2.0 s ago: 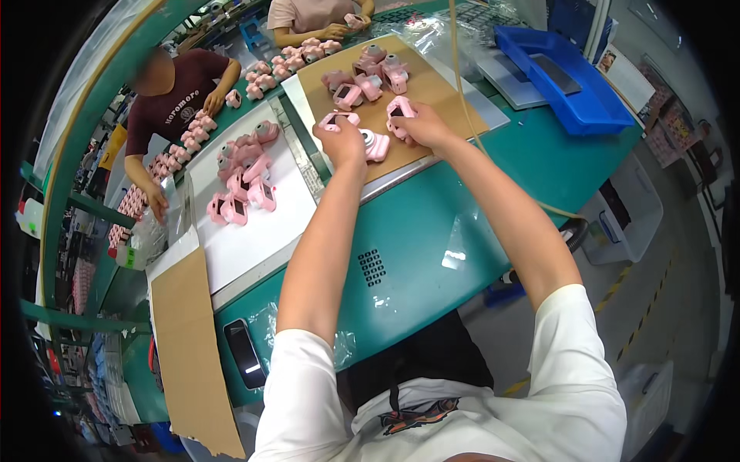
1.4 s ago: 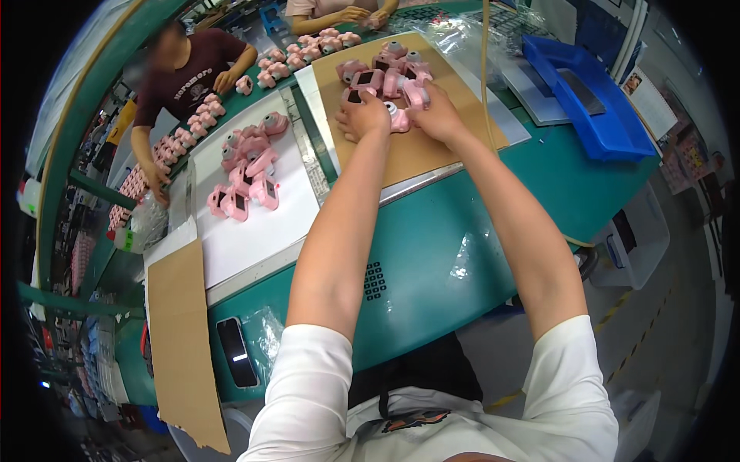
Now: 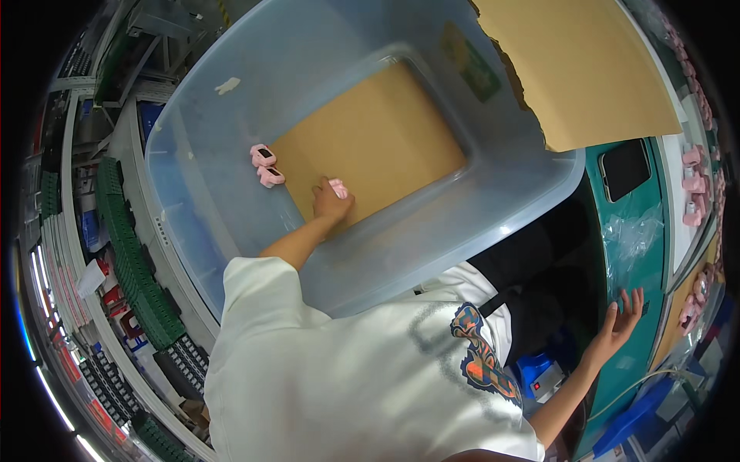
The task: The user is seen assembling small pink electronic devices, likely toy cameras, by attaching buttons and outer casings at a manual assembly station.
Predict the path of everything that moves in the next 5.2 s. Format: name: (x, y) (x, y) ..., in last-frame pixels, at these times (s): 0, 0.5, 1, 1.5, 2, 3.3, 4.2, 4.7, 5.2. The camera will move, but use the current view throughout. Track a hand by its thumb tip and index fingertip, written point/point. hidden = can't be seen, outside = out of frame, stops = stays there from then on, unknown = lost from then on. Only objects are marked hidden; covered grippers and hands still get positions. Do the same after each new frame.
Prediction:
pink toy camera: (336, 188) (275, 181) (435, 286) (543, 341) (547, 344) (555, 340) (539, 330) (525, 351) (501, 380)
pink toy camera: (271, 177) (271, 177) (271, 177) (271, 177) (271, 177) (271, 177) (275, 169) (557, 365) (556, 351)
left hand: (346, 193)/(327, 184) (262, 176)/(271, 168) (440, 257)/(452, 242) (530, 282)/(522, 287) (543, 313)/(529, 315) (266, 104)/(273, 105) (275, 153)/(276, 152) (551, 361)/(559, 336) (567, 342)/(559, 343)
right hand: (617, 305)/(635, 289) (615, 307)/(634, 292) (473, 321)/(498, 267) (525, 341)/(541, 332) (545, 349)/(544, 346) (542, 344)/(540, 337) (537, 344)/(534, 339) (520, 354)/(524, 349) (492, 385)/(495, 380)

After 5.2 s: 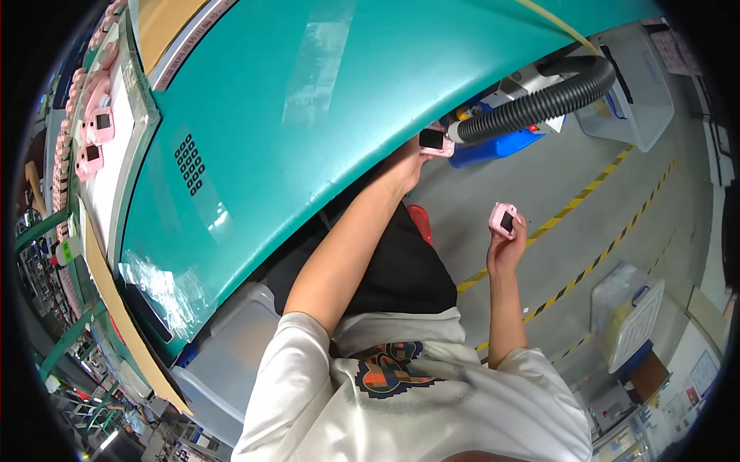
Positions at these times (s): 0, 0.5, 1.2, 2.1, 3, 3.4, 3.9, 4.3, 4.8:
pink toy camera: (504, 221) (545, 243) outside outside stops
pink toy camera: (436, 141) (456, 147) (336, 276) (297, 335) (277, 338) (277, 332) (257, 318) (230, 390) (228, 372)
clear sheet of black stickers: (192, 167) (192, 167) (192, 167) (234, 239) (234, 256) (230, 252) (207, 228) (189, 249) (189, 249)
small black sticker: hidden hidden hidden hidden hidden hidden (223, 218) (210, 239) (233, 359)
left hand: (419, 117)/(432, 122) (444, 112)/(458, 119) (338, 245)/(357, 233) (270, 300)/(278, 248) (248, 303)/(271, 256) (246, 301)/(268, 252) (212, 291)/(239, 236) (217, 347)/(232, 304) (244, 365)/(230, 322)
right hand: (518, 224)/(514, 212) (564, 253)/(558, 222) outside (277, 260)/(256, 251) (267, 265)/(258, 264) (263, 262)/(256, 258) (236, 221)/(233, 217) (224, 243)/(216, 240) (247, 355)/(238, 365)

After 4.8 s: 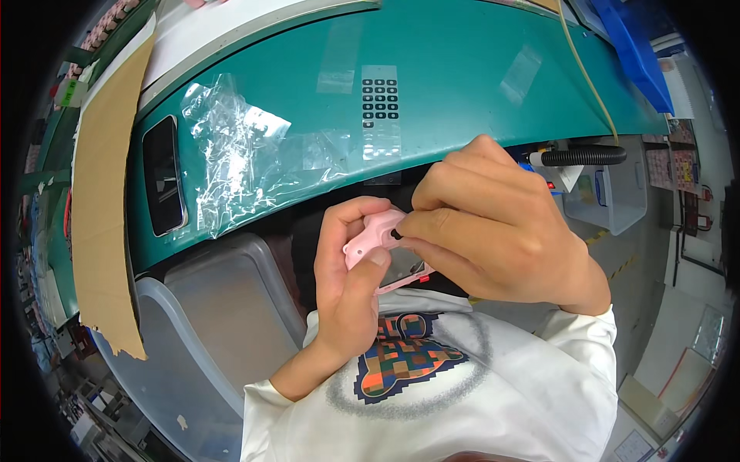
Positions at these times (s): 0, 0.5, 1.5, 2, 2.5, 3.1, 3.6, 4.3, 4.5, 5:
pink toy camera: (384, 248) (393, 244) (337, 239) (206, 16) outside hidden hidden hidden hidden outside
clear sheet of black stickers: (380, 107) (380, 107) (380, 107) (380, 107) (383, 110) (382, 137) (384, 158) (391, 165) (396, 162) (405, 149)
small black sticker: (395, 233) (402, 232) (335, 217) hidden hidden hidden hidden hidden hidden hidden
small black sticker: hidden hidden hidden hidden hidden hidden (382, 183) (394, 178) (404, 176) (418, 160)
left hand: (379, 257)/(382, 199) (398, 251)/(399, 196) (338, 227)/(345, 183) (196, 6)/(195, 11) outside (365, 229)/(342, 251) (378, 198)/(385, 181) (388, 190)/(402, 179) (398, 189)/(411, 179) (417, 174)/(427, 169)
right hand: (426, 230)/(424, 232) (433, 229)/(430, 233) (430, 200)/(418, 183) (387, 121)/(383, 96) (386, 137)/(384, 106) (400, 173)/(389, 158) (399, 187)/(397, 180) (404, 185)/(401, 180) (412, 184)/(408, 178) (421, 170)/(422, 160)

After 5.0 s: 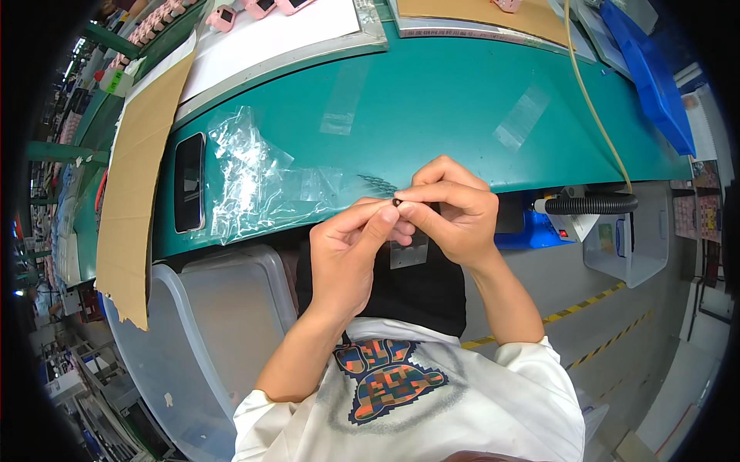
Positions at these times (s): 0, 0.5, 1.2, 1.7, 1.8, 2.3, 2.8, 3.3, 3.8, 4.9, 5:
pink toy camera: hidden hidden hidden (194, 418) (194, 418) (244, 393) (239, 396) (199, 357) (358, 319) (362, 307) (358, 303)
clear sheet of black stickers: (383, 192) (387, 186) (402, 132) (386, 116) stops
small black sticker: (397, 202) (411, 184) (433, 158) hidden hidden hidden hidden hidden (362, 323) (347, 303) (344, 299)
left hand: (392, 215)/(404, 211) (395, 206)/(411, 201) (382, 162)/(392, 159) (178, 345)/(175, 313) (126, 376)/(134, 364) (246, 396)/(251, 402) (232, 398)/(233, 402) (189, 377)/(168, 343) (357, 337)/(374, 288) (347, 313)/(371, 278) (345, 311)/(369, 277)

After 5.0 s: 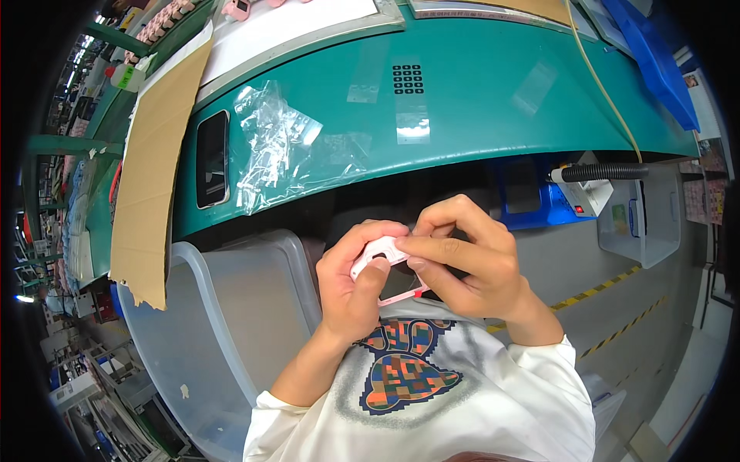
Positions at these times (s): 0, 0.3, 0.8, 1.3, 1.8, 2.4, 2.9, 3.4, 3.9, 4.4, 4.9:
pink toy camera: (388, 269) (378, 260) (278, 34) outside hidden hidden hidden hidden hidden hidden hidden
large torn cardboard sheet: (150, 171) (150, 171) (150, 171) (150, 171) (150, 171) (150, 171) (150, 171) (150, 171) (150, 171) (148, 203) (141, 236)
left hand: (380, 269)/(403, 233) (364, 257)/(384, 224) (273, 24)/(276, 24) outside (261, 17)/(256, 2) (267, 398)/(267, 397) (288, 364)/(282, 369) (282, 360)/(277, 371) (192, 317)/(206, 305) (150, 278)/(152, 264) (183, 353)/(176, 333)
right hand: (418, 261)/(402, 251) (412, 251)/(395, 240) (441, 136)/(441, 121) (431, 138)/(437, 119) (429, 160)/(431, 125) (444, 129)/(437, 99) (457, 115)/(455, 90) (444, 116)/(441, 89) (186, 268)/(158, 240) (178, 247)/(176, 208) (154, 190)/(162, 174)

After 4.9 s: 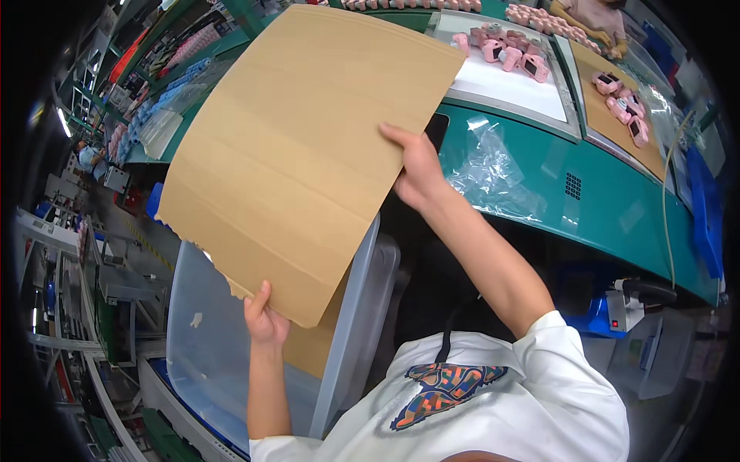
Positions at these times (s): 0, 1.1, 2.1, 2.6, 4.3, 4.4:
large torn cardboard sheet: (306, 150) (318, 159) (327, 131) stops
large translucent plastic bin: (266, 341) (266, 341) (251, 335) (261, 334) (222, 291) (212, 300)
left hand: (262, 281)/(265, 258) (257, 248)/(270, 238) (223, 418)/(212, 420) (251, 448)/(244, 431) (192, 409)/(190, 398) (191, 414)/(186, 405)
right hand: (386, 125)/(380, 119) (395, 98)/(392, 99) (360, 237)/(367, 210) (335, 229)/(341, 207) (404, 235)/(399, 228) (390, 243)/(386, 236)

